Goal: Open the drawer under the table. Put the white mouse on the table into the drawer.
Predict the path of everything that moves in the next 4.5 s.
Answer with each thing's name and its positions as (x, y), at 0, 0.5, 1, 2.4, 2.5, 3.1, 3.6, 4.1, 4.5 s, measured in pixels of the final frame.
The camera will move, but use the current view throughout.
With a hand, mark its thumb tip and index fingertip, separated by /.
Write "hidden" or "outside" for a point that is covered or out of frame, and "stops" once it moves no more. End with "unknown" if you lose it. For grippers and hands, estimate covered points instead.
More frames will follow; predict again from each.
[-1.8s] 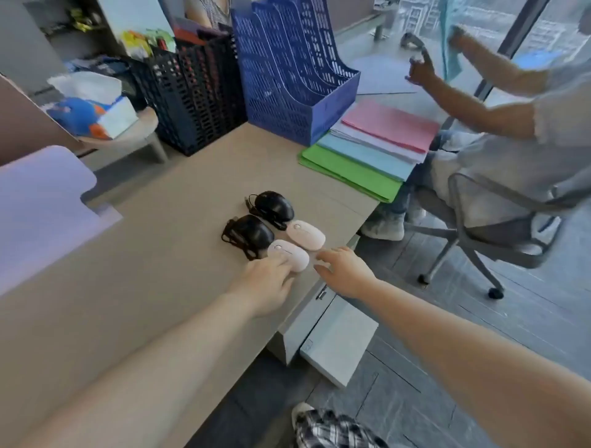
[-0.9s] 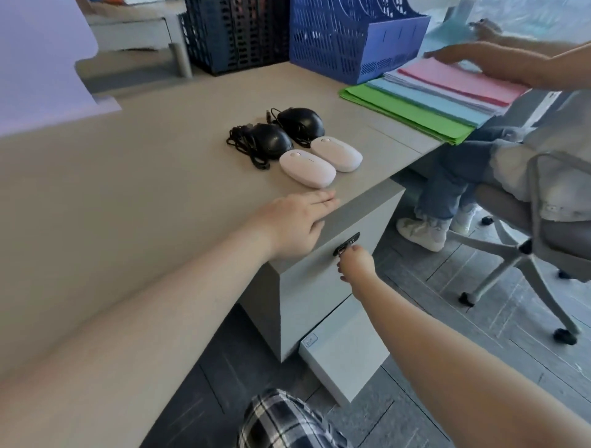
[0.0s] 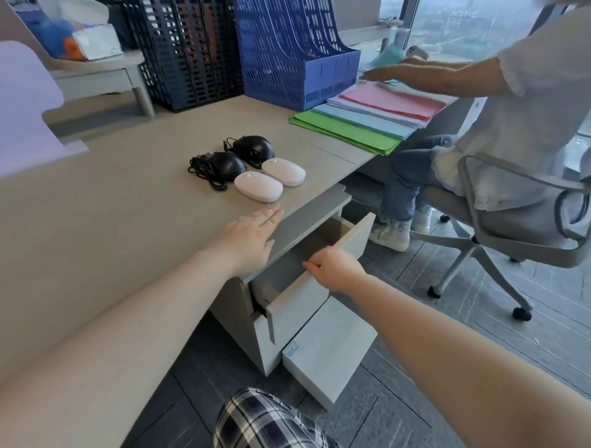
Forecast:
light wooden drawer: (312, 275) (338, 300) (352, 313) (361, 310) stops
white wireless mouse: (259, 187) (259, 187) (259, 187) (266, 187) (267, 188) (331, 250) (321, 285) (320, 290) (318, 281)
white wireless mouse: (284, 172) (284, 172) (284, 172) (281, 168) (284, 170) (362, 243) (333, 267) (326, 267) (327, 270)
left hand: (272, 236)/(280, 203) (271, 246)/(273, 211) (270, 248)/(270, 213) (290, 196)/(250, 165) (289, 198)/(251, 166) (355, 265)/(320, 219) (337, 293)/(303, 255) (333, 303)/(299, 261) (328, 278)/(311, 258)
right hand: (305, 259)/(314, 274) (367, 306)/(385, 325) (409, 324)/(429, 345) (275, 174)/(292, 157) (279, 176)/(296, 162) (357, 253)/(370, 242) (330, 276)/(344, 260) (323, 276)/(334, 267) (336, 259)/(341, 257)

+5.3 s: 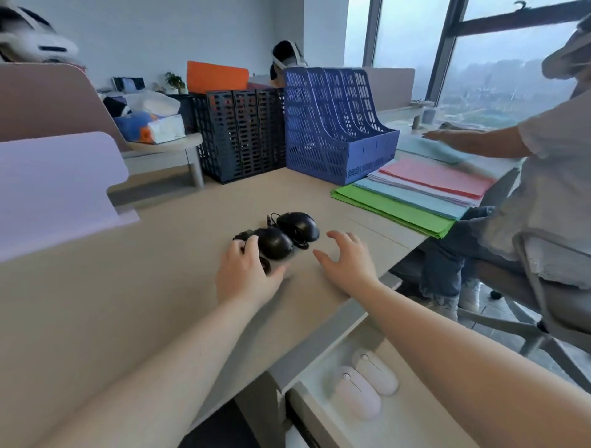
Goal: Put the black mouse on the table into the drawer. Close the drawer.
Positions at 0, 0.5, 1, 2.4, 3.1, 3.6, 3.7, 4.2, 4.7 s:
light wooden drawer: (402, 406) (402, 406) (402, 406) (402, 406) (402, 406) (402, 406) (402, 406) (422, 443) (380, 395)
black wired mouse: (271, 243) (276, 242) (280, 249) outside outside outside stops
black wired mouse: (297, 227) (293, 225) (313, 233) (456, 428) (448, 429) outside stops
left hand: (288, 263)/(256, 238) (291, 254)/(281, 227) (273, 260)/(285, 231) outside/(420, 429) outside (421, 443)/(410, 423) (413, 418)/(411, 398) (352, 307)/(329, 266) (333, 288)/(303, 263)
right hand: (317, 249)/(328, 230) (289, 235)/(294, 209) (308, 245)/(314, 219) (437, 432)/(430, 400) (432, 440)/(420, 399) (477, 404)/(468, 390) (522, 419)/(508, 393) (530, 419)/(564, 405) (445, 379)/(433, 378)

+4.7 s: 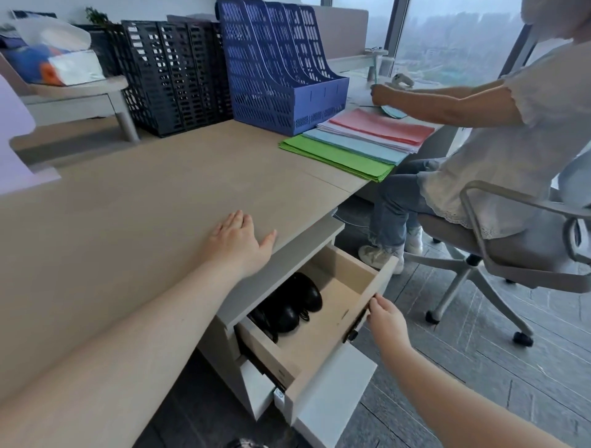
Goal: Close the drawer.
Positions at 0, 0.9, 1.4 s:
light wooden drawer: (323, 323) (295, 287) (293, 284)
right hand: (375, 302)/(367, 303) (313, 270)/(312, 261) (313, 268)/(308, 272)

